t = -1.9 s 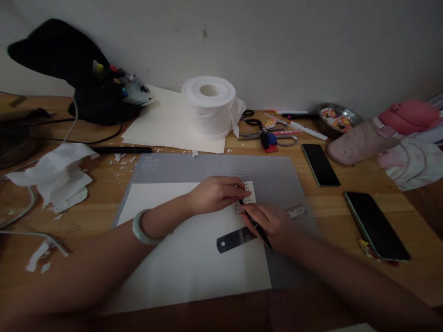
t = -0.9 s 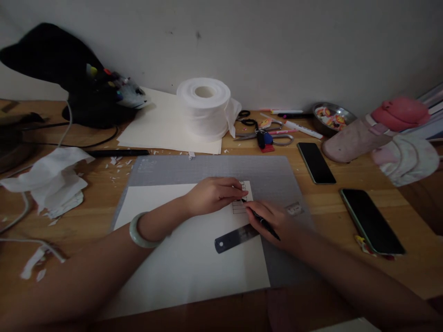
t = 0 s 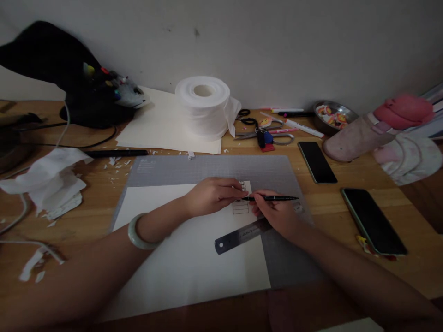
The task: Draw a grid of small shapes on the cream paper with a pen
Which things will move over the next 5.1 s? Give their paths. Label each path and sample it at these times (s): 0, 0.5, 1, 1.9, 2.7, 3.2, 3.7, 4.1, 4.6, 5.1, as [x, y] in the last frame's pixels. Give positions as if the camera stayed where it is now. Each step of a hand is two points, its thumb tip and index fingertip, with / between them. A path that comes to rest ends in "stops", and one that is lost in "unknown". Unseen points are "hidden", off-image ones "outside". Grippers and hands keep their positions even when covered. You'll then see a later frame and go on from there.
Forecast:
black pen: [271, 198] [271, 181] [239, 163] [235, 167] [234, 168] [236, 167] [238, 167] [238, 168] [237, 169] [251, 159]
right hand: [254, 195]/[250, 203] [255, 179]/[256, 189] [229, 165]/[240, 175] [226, 171]/[238, 179] [226, 173]/[236, 181] [229, 172]/[239, 179] [230, 172]/[240, 178] [230, 172]/[240, 179] [230, 173]/[240, 179] [244, 151]/[247, 161]

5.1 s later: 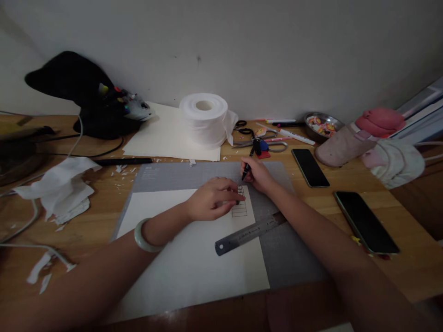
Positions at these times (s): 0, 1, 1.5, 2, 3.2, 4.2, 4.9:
black pen: [248, 165] [251, 164] [249, 164] [249, 165] [248, 164] [248, 165] [298, 221]
right hand: [241, 158]/[244, 167] [247, 154]/[251, 161] [245, 153]/[250, 161] [244, 153]/[249, 161] [244, 154]/[248, 161] [243, 154]/[248, 161] [268, 220]/[263, 226]

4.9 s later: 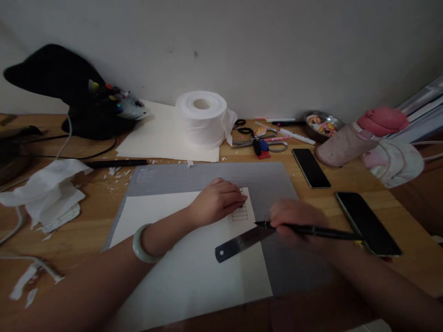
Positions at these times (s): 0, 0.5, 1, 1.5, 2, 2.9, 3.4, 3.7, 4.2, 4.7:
black pen: [305, 230] [266, 229] [263, 231] [262, 230] [263, 229] [270, 220] [270, 221] [278, 211] [247, 171] [234, 173]
right hand: [272, 227]/[267, 234] [251, 221]/[244, 218] [249, 222]/[243, 218] [250, 222]/[244, 218] [251, 222]/[244, 219] [256, 216]/[248, 214] [256, 218]/[248, 216] [261, 207]/[254, 209] [239, 174]/[246, 183] [226, 180]/[237, 185]

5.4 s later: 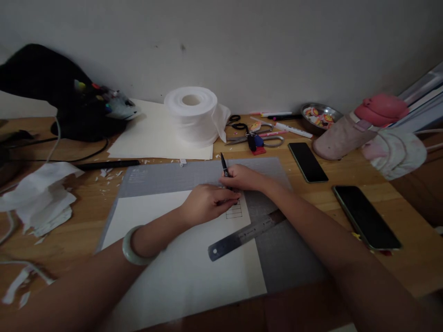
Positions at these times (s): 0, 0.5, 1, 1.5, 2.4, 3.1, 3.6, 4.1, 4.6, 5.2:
black pen: [226, 172] [228, 170] [229, 170] [230, 171] [237, 163] [237, 163] [237, 162] [237, 163] [237, 162] [306, 116]
right hand: [220, 182]/[230, 186] [223, 179]/[232, 184] [225, 181]/[232, 185] [225, 180]/[233, 185] [227, 158]/[231, 169] [227, 158]/[231, 169] [227, 157]/[231, 168] [227, 157]/[230, 169] [227, 158]/[231, 169] [294, 106]/[284, 129]

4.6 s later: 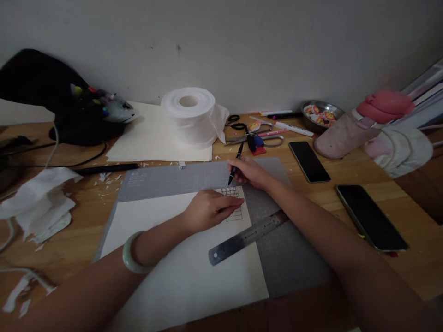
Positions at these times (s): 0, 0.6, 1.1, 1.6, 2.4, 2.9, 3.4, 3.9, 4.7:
black pen: [236, 163] [306, 117] [272, 225] [264, 225] [264, 223] [265, 220] [270, 198] [269, 198] [230, 170]
right hand: [226, 160]/[230, 171] [293, 106]/[282, 130] [250, 223]/[243, 224] [248, 217]/[241, 216] [249, 214]/[243, 215] [251, 214]/[244, 216] [253, 196]/[251, 207] [252, 197]/[250, 208] [223, 175]/[231, 184]

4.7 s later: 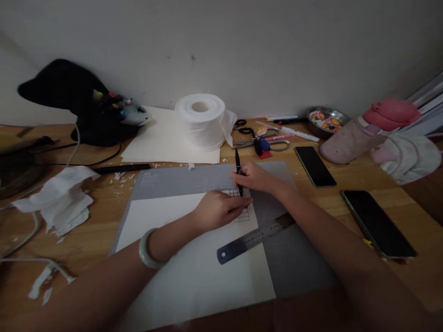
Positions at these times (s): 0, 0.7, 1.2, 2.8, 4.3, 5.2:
black pen: [239, 172] [236, 176] [238, 176] [257, 183] stops
smartphone in a green case: [378, 223] [378, 223] [378, 223] [361, 205] [355, 193] [354, 193]
right hand: [231, 176]/[238, 185] [229, 184]/[241, 189] [231, 184]/[242, 188] [343, 198]/[360, 185] [379, 207]/[368, 205] [377, 182]/[355, 186]

